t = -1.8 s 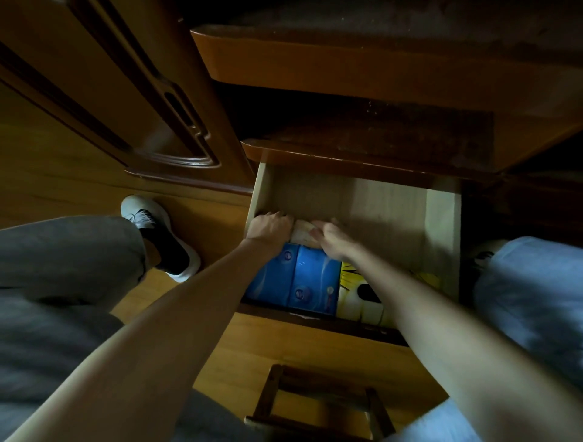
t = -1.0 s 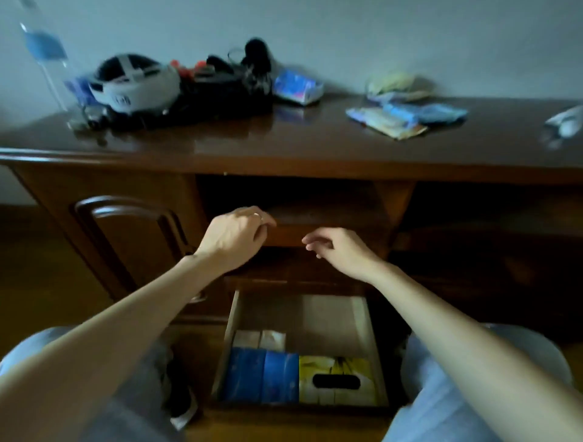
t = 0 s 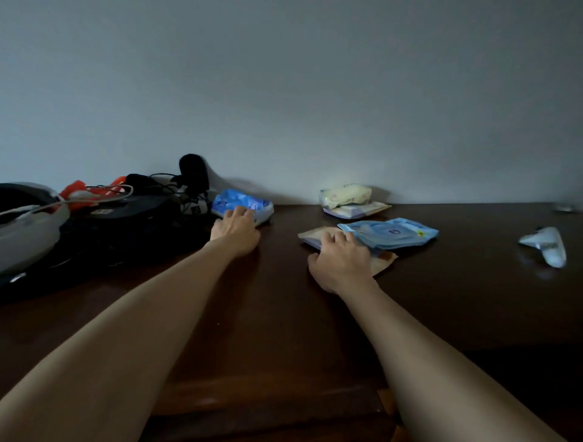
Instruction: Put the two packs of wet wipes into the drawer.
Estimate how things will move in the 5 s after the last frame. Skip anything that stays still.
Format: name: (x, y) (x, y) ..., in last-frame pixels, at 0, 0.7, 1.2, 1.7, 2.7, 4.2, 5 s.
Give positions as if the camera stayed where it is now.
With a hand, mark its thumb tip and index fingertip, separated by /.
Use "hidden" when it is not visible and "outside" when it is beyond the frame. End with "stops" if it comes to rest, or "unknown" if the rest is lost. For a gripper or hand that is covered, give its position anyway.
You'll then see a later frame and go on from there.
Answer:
blue soft tissue pack: (243, 206) (246, 243) outside outside outside outside outside
beige wet wipes pack: (351, 248) (337, 269) (305, 366) outside outside outside outside
left hand: (253, 230)/(252, 213) (252, 276)/(247, 273) outside outside outside outside outside
right hand: (313, 252)/(324, 242) (304, 278)/(309, 263) (314, 434)/(319, 348) outside outside outside outside

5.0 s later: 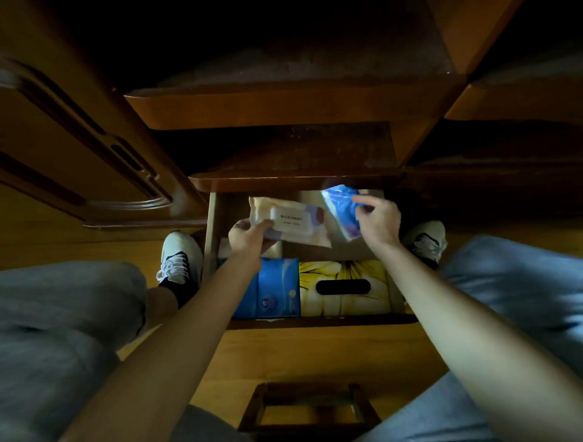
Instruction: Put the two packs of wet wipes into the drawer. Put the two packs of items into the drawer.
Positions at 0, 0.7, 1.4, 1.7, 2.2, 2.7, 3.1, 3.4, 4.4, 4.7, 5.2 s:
blue soft tissue pack: (343, 210) (403, 219) (295, 227) (279, 212) (263, 214) (254, 220) stops
beige wet wipes pack: (291, 221) (337, 243) (332, 243) stops
left hand: (272, 223)/(259, 222) (322, 249)/(305, 238) (280, 227)/(277, 227) (243, 216)/(244, 220) (209, 244)/(210, 239) (212, 250)/(209, 239) (213, 227)/(203, 219) (229, 151)/(237, 144) outside outside outside
right hand: (360, 209)/(354, 200) (414, 213)/(413, 200) (306, 223)/(312, 207) (302, 223)/(303, 222) (278, 215)/(283, 214) (264, 229)/(282, 220) (279, 215)/(284, 215) (310, 165)/(299, 160) outside outside outside

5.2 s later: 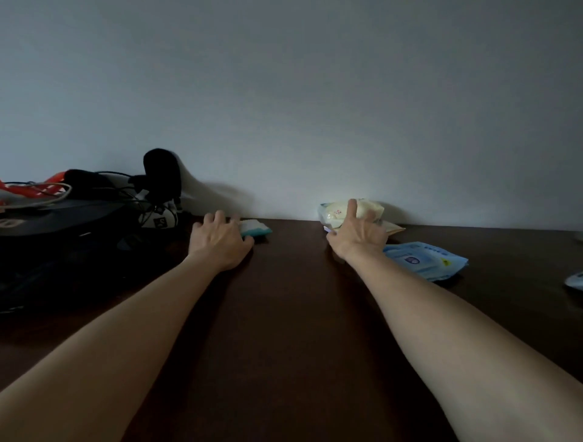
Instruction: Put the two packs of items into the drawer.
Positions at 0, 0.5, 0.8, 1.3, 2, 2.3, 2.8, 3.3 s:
small white and teal wipes pack: (251, 228) (263, 237) (262, 284) outside outside outside outside hidden
pale yellow soft tissue pack: (352, 212) (341, 213) (307, 258) hidden outside outside outside outside
left hand: (251, 235)/(234, 220) (263, 245)/(245, 230) (261, 298)/(237, 266) outside outside outside outside outside
right hand: (329, 231)/(354, 205) (343, 234)/(337, 236) (323, 277)/(325, 290) outside outside outside outside outside

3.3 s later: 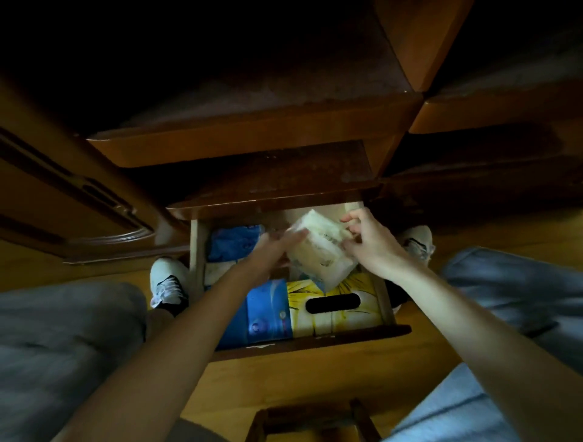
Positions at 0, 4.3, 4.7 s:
pale yellow soft tissue pack: (322, 249) (228, 249) (228, 249)
right hand: (339, 239)/(341, 219) (271, 238)/(268, 228) (318, 153)/(303, 154)

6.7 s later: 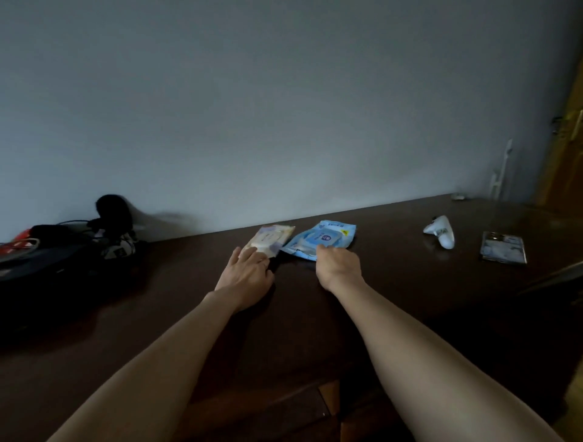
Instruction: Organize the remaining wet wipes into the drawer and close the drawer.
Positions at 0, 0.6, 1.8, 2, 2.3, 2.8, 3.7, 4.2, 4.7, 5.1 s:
light blue wet wipes pack: (321, 240) (343, 333) outside outside outside outside outside outside outside outside
beige wet wipes pack: (269, 241) (225, 349) outside outside outside outside outside outside outside outside
left hand: (269, 270)/(268, 261) (257, 361)/(229, 325) outside outside outside outside outside outside outside outside
right hand: (324, 258)/(323, 251) (289, 340)/(306, 356) outside outside outside outside outside outside outside outside

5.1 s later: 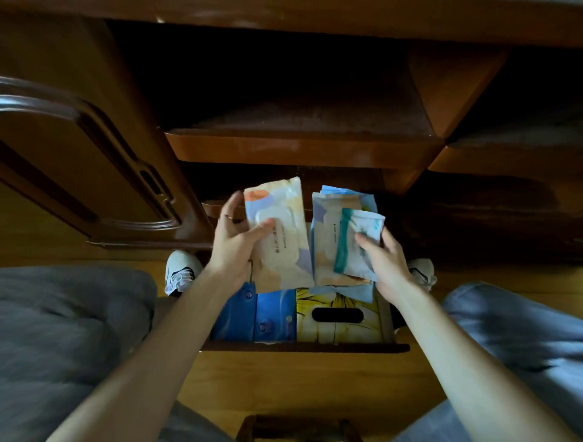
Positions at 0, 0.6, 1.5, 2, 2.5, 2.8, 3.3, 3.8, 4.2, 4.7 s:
beige wet wipes pack: (330, 239) (312, 230) (310, 233) hidden hidden hidden hidden hidden hidden hidden
small white and teal wipes pack: (359, 243) (333, 245) (327, 249) (330, 246) (302, 275) (316, 275) (343, 269) (329, 276) (324, 267) (319, 277)
light blue wet wipes pack: (351, 196) (302, 201) (326, 204) (321, 299) (315, 219) (324, 228) (319, 236) (308, 253) (306, 246) (342, 259)
beige wet wipes pack: (279, 235) (286, 258) (282, 253) (283, 259) (292, 232) (297, 236) (320, 254) (301, 267) (295, 267) (293, 276)
left hand: (269, 224)/(249, 196) (291, 242)/(284, 233) (263, 227)/(288, 230) (269, 230)/(269, 232) (294, 246)/(293, 246) (298, 253)/(299, 254) (273, 263)/(276, 265) (274, 310)/(264, 281) stops
right hand: (355, 234)/(356, 222) (339, 228)/(331, 223) (333, 230)/(327, 243) (332, 230)/(320, 232) (299, 261)/(312, 248) (315, 276)/(328, 254) (332, 263)/(330, 238) (323, 279)/(324, 263) (324, 266)/(321, 247) (287, 256)/(294, 242)

